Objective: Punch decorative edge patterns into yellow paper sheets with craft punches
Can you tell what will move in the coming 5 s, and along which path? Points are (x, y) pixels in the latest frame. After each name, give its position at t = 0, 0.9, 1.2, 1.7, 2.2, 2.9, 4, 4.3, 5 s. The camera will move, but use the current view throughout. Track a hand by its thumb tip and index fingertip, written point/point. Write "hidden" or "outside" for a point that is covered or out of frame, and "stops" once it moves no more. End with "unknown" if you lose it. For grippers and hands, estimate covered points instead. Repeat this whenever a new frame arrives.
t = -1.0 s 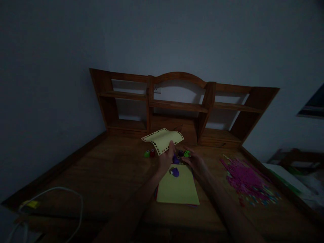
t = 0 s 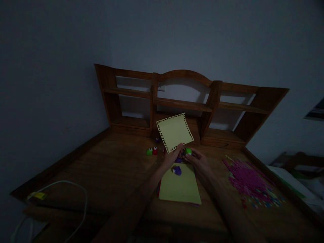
yellow paper sheet with punched border: (175, 132) (183, 136) (183, 137) (184, 138) (183, 139) (181, 145) stops
left hand: (183, 144)/(181, 151) (185, 149)/(183, 159) (185, 151)/(184, 159) (186, 151)/(184, 159) (188, 153)/(185, 159) (185, 146)/(186, 153) (185, 147)/(186, 159) stops
right hand: (187, 156)/(187, 149) (191, 153)/(191, 154) (191, 153)/(190, 154) (191, 153)/(189, 154) (192, 153)/(191, 157) (188, 156)/(189, 153) (191, 152)/(190, 153) (192, 152)/(190, 153) (192, 152)/(192, 157)

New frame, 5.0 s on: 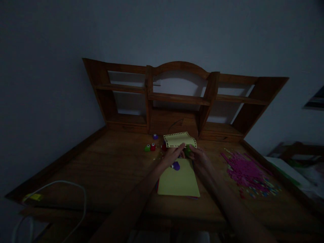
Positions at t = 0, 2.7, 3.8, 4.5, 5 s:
yellow paper sheet with punched border: (180, 140) (165, 128) hidden (165, 128) hidden
green craft punch: (188, 148) (185, 166) stops
purple craft punch: hidden (188, 146) (188, 146) (197, 141) (186, 144)
left hand: (184, 145)/(185, 156) (172, 136)/(177, 146) unknown
right hand: (189, 147)/(190, 152) (183, 193)/(184, 170) (192, 136)/(190, 133) (193, 142)/(195, 141) (184, 146)/(183, 140)

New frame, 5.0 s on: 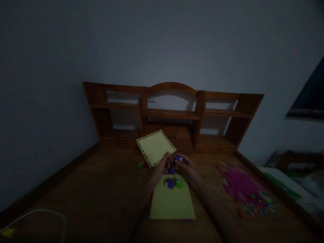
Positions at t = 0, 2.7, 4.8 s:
right hand: (177, 162)/(176, 154) (178, 159)/(176, 162) (178, 160)/(177, 160)

